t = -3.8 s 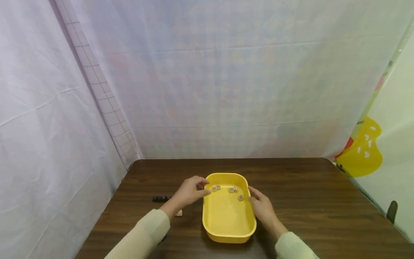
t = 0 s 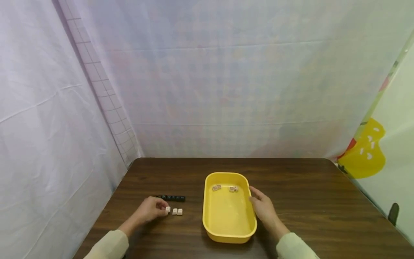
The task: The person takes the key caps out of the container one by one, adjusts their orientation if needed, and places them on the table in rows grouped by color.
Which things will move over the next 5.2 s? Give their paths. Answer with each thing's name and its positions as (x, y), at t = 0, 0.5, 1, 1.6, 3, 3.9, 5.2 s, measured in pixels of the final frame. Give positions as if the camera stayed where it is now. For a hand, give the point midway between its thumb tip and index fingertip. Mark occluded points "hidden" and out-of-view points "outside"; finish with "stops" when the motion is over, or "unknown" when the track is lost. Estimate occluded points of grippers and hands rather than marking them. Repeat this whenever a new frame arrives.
white keycap: (215, 188) (215, 188) (215, 188) (215, 188) (215, 187) hidden (211, 180)
left hand: (175, 209) (177, 211) (177, 211) (176, 204) (222, 186) (224, 186) (220, 179)

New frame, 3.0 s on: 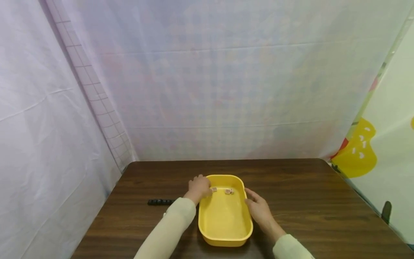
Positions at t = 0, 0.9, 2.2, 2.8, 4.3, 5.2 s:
white keycap: (211, 190) hidden (207, 183) (184, 189) (161, 215) (160, 215)
left hand: (217, 189) (220, 188) (216, 181) (193, 186) (169, 215) (169, 213)

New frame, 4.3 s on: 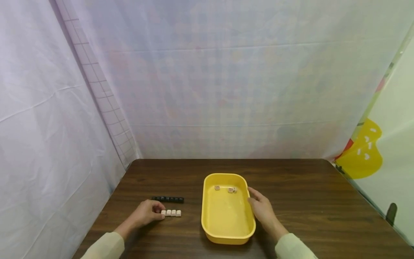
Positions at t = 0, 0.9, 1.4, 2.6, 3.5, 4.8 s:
left hand: (172, 212) (172, 211) (178, 194) (224, 184) (223, 189) (227, 181)

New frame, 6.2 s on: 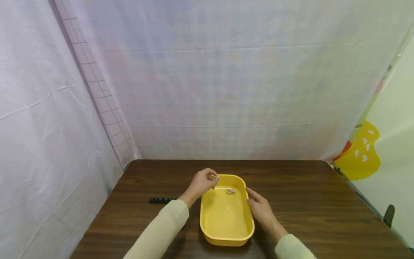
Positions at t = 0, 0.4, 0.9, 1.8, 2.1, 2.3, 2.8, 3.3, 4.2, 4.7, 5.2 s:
white keycap: (217, 178) (214, 178) (187, 187) (155, 213) stops
left hand: (224, 177) (221, 176) (195, 185) (164, 212) (165, 213) (166, 213) (166, 213) (188, 189) (234, 186) (236, 191) (232, 190)

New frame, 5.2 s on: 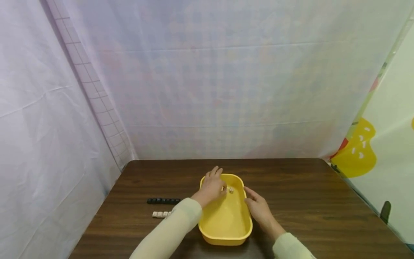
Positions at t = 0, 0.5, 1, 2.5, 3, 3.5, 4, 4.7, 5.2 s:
white keycap: (224, 189) (222, 189) (220, 187) (148, 208) (149, 213) stops
left hand: (230, 189) (230, 191) (227, 187) (157, 206) (157, 213) (158, 213) (163, 201) (227, 183) (237, 188)

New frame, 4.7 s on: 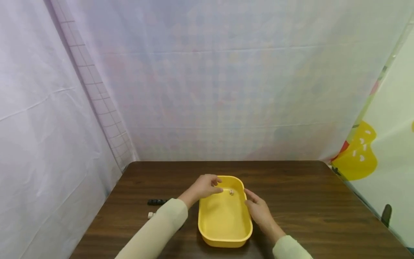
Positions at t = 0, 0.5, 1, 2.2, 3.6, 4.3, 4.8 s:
white keycap: (232, 192) (232, 192) (231, 194) (234, 202) (209, 188) (165, 192) (144, 211)
left hand: (227, 185) (237, 189) (238, 194) (238, 202) (217, 187) (173, 192) (153, 208)

